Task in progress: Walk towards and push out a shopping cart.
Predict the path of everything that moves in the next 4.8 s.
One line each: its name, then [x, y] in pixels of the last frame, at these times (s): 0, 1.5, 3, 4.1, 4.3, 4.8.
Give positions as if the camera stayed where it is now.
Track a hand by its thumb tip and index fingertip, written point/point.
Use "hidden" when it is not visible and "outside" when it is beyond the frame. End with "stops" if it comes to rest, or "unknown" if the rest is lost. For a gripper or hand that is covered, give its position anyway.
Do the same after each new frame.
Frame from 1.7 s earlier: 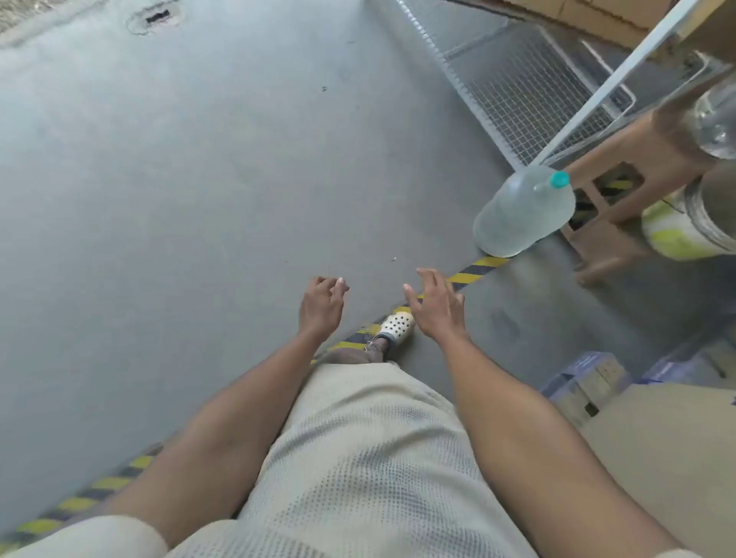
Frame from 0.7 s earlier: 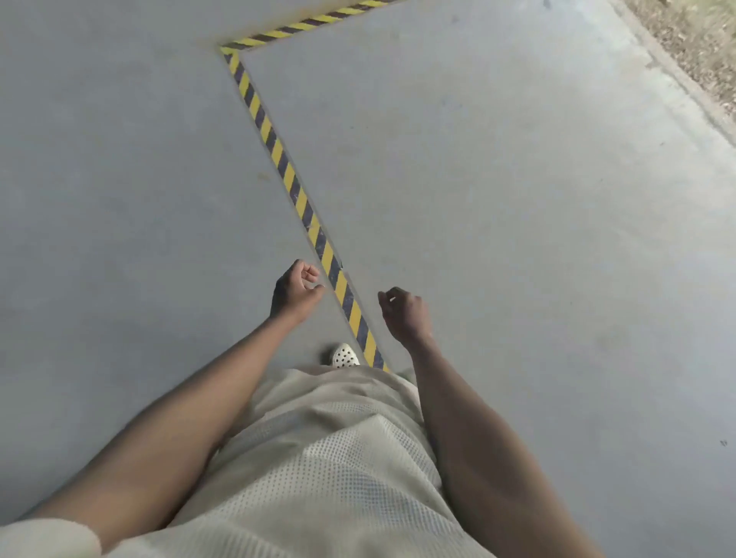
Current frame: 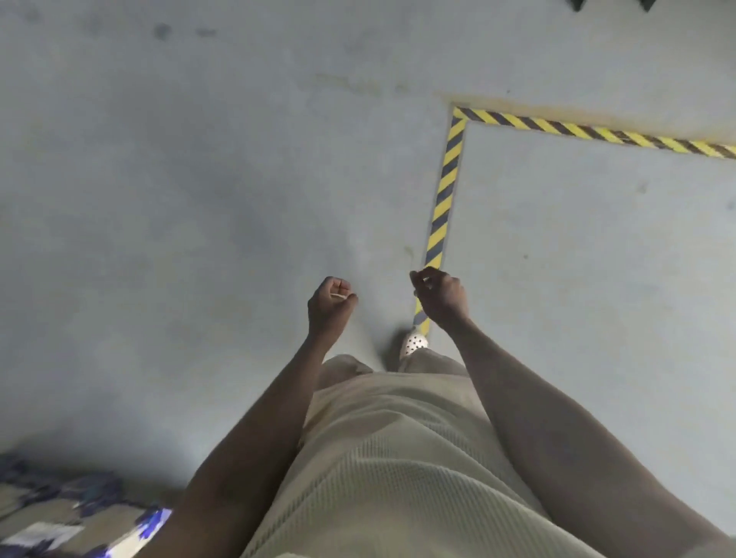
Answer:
left hand: [354, 298]/[350, 294] outside outside outside outside outside
right hand: [411, 273]/[411, 283] outside outside outside outside outside

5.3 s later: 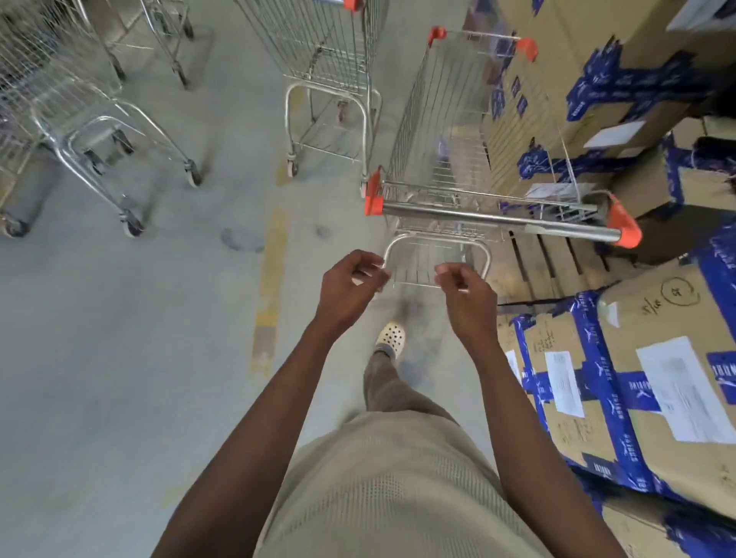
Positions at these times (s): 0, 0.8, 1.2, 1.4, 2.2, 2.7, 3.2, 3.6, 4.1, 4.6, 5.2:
wire shopping cart with two red front corners: [466, 155] [462, 103] [435, 99] [428, 104] [330, 145] [229, 165] [130, 171] [73, 177] [11, 199] outside outside
left hand: [386, 275]/[381, 269] [402, 180]/[368, 207] [347, 152]/[333, 180] [330, 152]/[317, 181] [249, 227]/[237, 260] [171, 272]/[174, 308] [109, 295]/[129, 330] [102, 304]/[130, 335] [94, 308]/[129, 337] [3, 318]/[49, 340] outside
right hand: [441, 271]/[435, 274] [483, 185]/[489, 217] [402, 196]/[435, 213] [385, 206]/[420, 218] [326, 258]/[367, 274] [262, 268]/[310, 280] [197, 256]/[245, 252] [178, 233]/[216, 226] [138, 215]/[172, 212] [50, 203]/[83, 204] outside

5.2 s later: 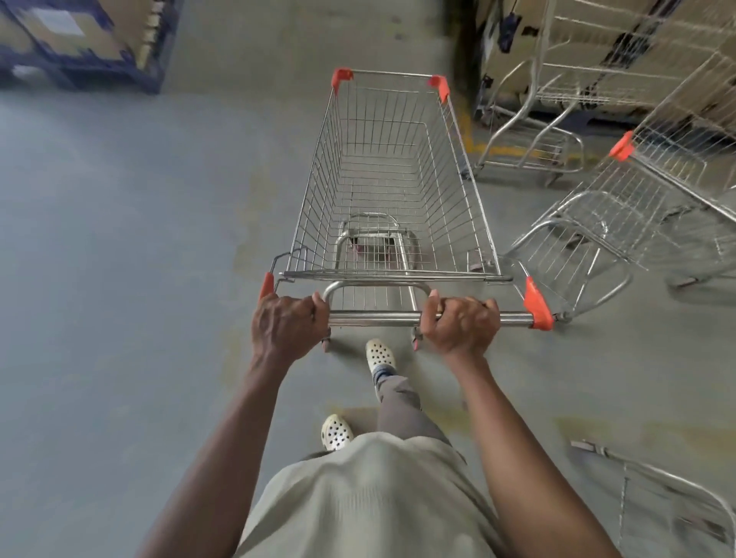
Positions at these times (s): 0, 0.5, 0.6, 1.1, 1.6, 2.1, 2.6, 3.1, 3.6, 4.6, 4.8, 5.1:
wire shopping cart with two red front corners: [389, 186] [324, 103] [305, 96] [167, 69] [1, 60] outside outside outside outside outside outside outside
left hand: [309, 290]/[298, 320] [287, 199]/[286, 231] [274, 190]/[277, 223] [158, 163]/[172, 194] [14, 151]/[39, 183] outside outside outside outside outside outside outside
right hand: [441, 289]/[444, 313] [393, 173]/[405, 197] [379, 158]/[392, 183] [260, 113]/[279, 133] [117, 86]/[143, 102] outside/[10, 54] outside outside outside outside outside outside

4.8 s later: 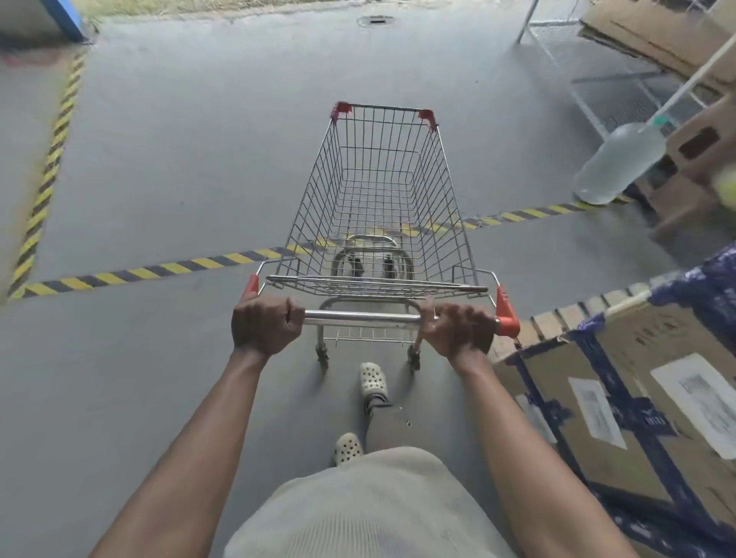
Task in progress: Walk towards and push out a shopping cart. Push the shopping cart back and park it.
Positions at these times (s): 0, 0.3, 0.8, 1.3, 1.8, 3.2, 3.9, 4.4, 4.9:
wire shopping cart with two red front corners: [377, 205] [337, 147] [245, 98] [133, 71] [47, 50] outside outside outside hidden
left hand: [287, 293]/[277, 320] [268, 222]/[263, 248] [202, 172]/[206, 199] [85, 135]/[93, 163] outside outside outside outside outside
right hand: [429, 296]/[441, 331] [395, 214]/[410, 242] [320, 142]/[336, 167] [201, 102]/[224, 130] [111, 79]/[136, 103] outside outside outside outside

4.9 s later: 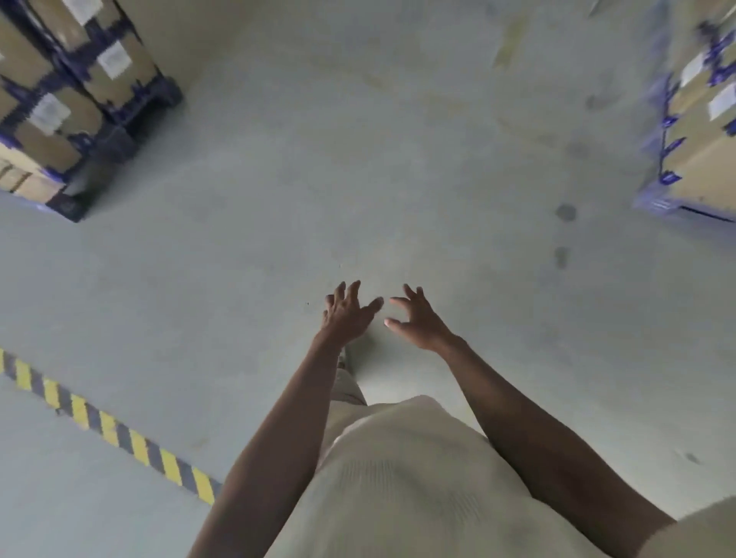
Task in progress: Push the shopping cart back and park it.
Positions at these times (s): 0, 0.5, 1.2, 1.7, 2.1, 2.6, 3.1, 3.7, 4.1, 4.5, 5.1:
left hand: [381, 299]/[357, 283] [362, 167]/[360, 166] [384, 31]/[389, 32] outside outside outside outside outside outside outside outside
right hand: [385, 320]/[391, 298] [386, 211]/[395, 201] [437, 12]/[433, 14] outside outside outside outside outside outside outside outside

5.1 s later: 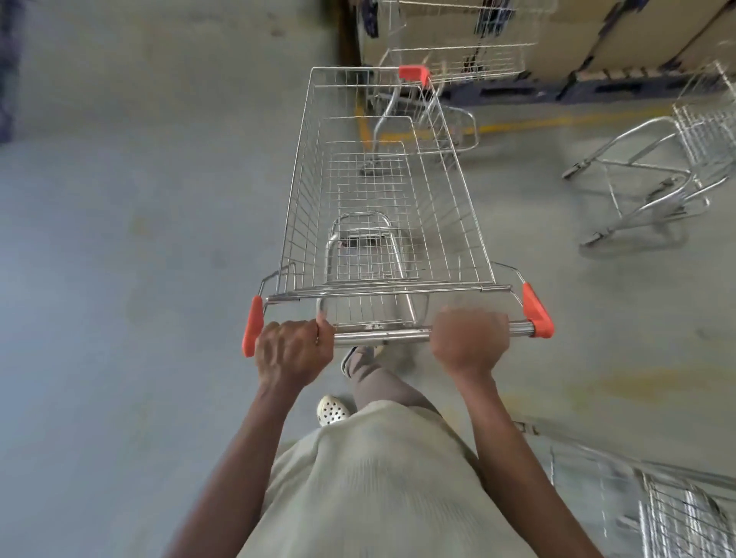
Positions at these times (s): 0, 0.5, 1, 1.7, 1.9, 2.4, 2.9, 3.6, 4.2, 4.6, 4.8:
wire shopping cart with one red front corner: [377, 196] [304, 181] [236, 122] [124, 49] [91, 22] outside outside outside outside outside outside
left hand: [313, 315]/[305, 354] [290, 296]/[293, 336] [230, 204]/[240, 238] [98, 88]/[113, 120] [50, 53]/[65, 88] outside outside outside outside outside outside
right hand: [454, 305]/[452, 326] [415, 243]/[416, 263] [340, 146]/[344, 168] [200, 45]/[213, 67] [150, 14]/[173, 41] outside outside outside outside outside outside

